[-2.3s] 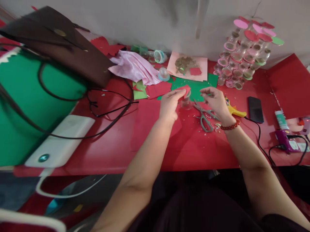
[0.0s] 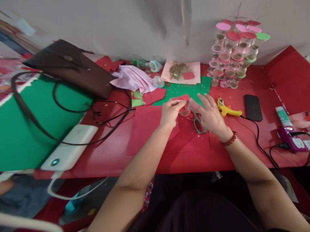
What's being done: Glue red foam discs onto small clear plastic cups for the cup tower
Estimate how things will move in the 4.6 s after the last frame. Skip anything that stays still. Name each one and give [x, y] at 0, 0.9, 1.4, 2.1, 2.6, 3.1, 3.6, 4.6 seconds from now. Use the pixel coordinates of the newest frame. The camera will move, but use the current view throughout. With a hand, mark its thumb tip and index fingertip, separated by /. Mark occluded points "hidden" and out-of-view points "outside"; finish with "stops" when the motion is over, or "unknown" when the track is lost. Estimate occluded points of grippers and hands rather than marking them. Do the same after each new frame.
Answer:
small clear plastic cup with red foam piece: [185, 104] [188, 104] [193, 106] [194, 108] [194, 109] [194, 109] [193, 109] [179, 98]
left hand: [186, 100]/[186, 102] [187, 97]/[188, 100] [199, 117]/[198, 98] [197, 112]/[200, 104] [199, 114]/[200, 103] [196, 113]/[200, 104] [198, 112]/[200, 105] [189, 101]/[182, 89]
right hand: [204, 112]/[191, 99] [198, 110]/[196, 104] [196, 111]/[194, 106] [202, 108]/[204, 110] [203, 107]/[205, 110] [201, 109]/[204, 110] [199, 108]/[202, 112] [202, 125]/[202, 117]

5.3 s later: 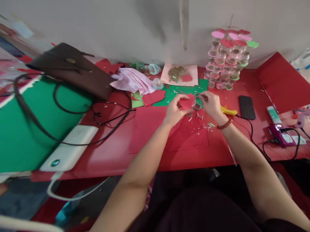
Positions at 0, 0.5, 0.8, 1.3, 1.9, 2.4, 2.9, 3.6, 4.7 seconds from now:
small clear plastic cup with red foam piece: [187, 104] [192, 110] stops
grey-handled scissors: [197, 102] [191, 95] stops
left hand: [194, 109]/[187, 99] [198, 116]/[195, 106] [198, 115]/[197, 107] [197, 116]/[197, 107] [196, 114]/[196, 105] [197, 114]/[197, 105] [199, 115]/[196, 105] stops
right hand: [200, 96]/[197, 99] [201, 111]/[197, 114] [199, 112]/[197, 117] [199, 111]/[198, 114] [200, 106]/[197, 110] [201, 106]/[200, 109] [206, 109]/[205, 110] [201, 109]/[203, 113] [200, 110]/[198, 113]

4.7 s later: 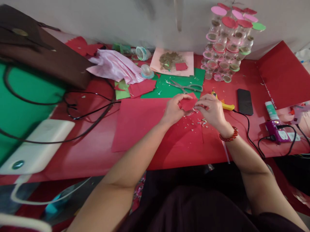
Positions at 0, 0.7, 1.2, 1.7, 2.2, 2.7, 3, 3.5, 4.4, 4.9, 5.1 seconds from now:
right hand: [196, 104]/[193, 108] [194, 112]/[192, 117] [198, 105]/[198, 106] [199, 105]/[200, 108] [202, 98]/[200, 100] [199, 105]/[196, 105] [197, 105]/[193, 108] [197, 106]/[195, 110] [196, 106]/[196, 106] [196, 106]/[192, 109] [196, 106]/[194, 110]

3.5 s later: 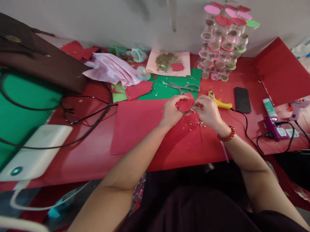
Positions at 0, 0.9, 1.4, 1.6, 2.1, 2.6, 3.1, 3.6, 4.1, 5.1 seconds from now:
yellow hot glue gun: [219, 102] [219, 102] [219, 102] [219, 102] [219, 102] [219, 102] [216, 103] [216, 103] [230, 95] [213, 111]
left hand: [192, 110]/[189, 100] [190, 108]/[188, 99] [192, 109]/[188, 99] [192, 109]/[189, 99] [192, 109]/[189, 100] [189, 108]/[186, 97] [189, 108]/[185, 96] [190, 109]/[184, 94] [190, 109]/[181, 100] [187, 108]/[181, 105]
right hand: [194, 106]/[192, 110] [194, 106]/[193, 106] [193, 105]/[189, 109] [193, 106]/[191, 110] [196, 109]/[191, 111] [195, 126]/[188, 129] [224, 107]/[219, 101] [220, 108]/[217, 100] [219, 99]/[218, 103] [202, 115]/[202, 112]

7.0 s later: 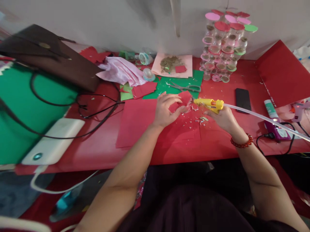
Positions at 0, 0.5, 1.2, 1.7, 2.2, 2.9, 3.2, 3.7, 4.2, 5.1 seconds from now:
small clear plastic cup with red foam piece: [183, 101] [183, 101] [183, 101] [183, 101] [182, 101] [183, 100] [184, 100] [157, 87] [163, 90] [176, 102]
grey-handled scissors: [185, 88] [185, 88] [185, 88] [185, 88] [185, 88] [185, 88] [185, 88] [183, 90] [185, 83] [190, 99]
yellow hot glue gun: [211, 104] [212, 102] [212, 100] [212, 100] [212, 100] [219, 98] [209, 106] stops
left hand: [187, 106]/[182, 105] [187, 107]/[181, 105] [186, 106]/[181, 105] [185, 106]/[181, 105] [185, 106]/[182, 105] [188, 110]/[171, 87] [190, 110]/[177, 93] [169, 90]/[156, 84] [170, 97]/[164, 94] [182, 105]/[177, 98]
right hand: [202, 111]/[204, 108] [203, 110]/[204, 105] [201, 107]/[202, 103] [201, 107]/[202, 103] [201, 106]/[204, 104] [222, 109]/[220, 102] [223, 111]/[219, 105] [196, 94]/[193, 93] [192, 93]/[193, 78] [198, 104]/[193, 97]

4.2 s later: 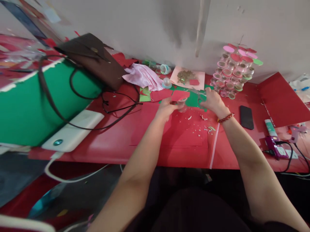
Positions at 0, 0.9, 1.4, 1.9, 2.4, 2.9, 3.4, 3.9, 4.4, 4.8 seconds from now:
small clear plastic cup with red foam piece: [180, 99] [189, 110] [190, 110] [190, 110] [191, 109] [190, 110] [191, 109] [191, 110] [191, 108] [190, 104]
grey-handled scissors: [200, 96] [204, 110] [202, 113] [202, 114] [210, 115] [210, 112] [207, 114] [205, 112] [205, 110] [202, 116]
left hand: [185, 106]/[180, 102] [193, 114]/[189, 107] [190, 116]/[188, 109] [190, 116]/[188, 110] [191, 116]/[189, 109] [192, 116]/[190, 108] [192, 116]/[189, 109] [192, 116]/[189, 109] [193, 118]/[190, 109] [195, 112]/[192, 108]
right hand: [203, 104]/[205, 92] [209, 115]/[205, 108] [207, 118]/[203, 112] [207, 119]/[203, 113] [215, 118]/[211, 113] [213, 116]/[209, 110] [213, 119]/[207, 112] [212, 117]/[208, 111] [207, 115]/[207, 109] [200, 115]/[202, 100]

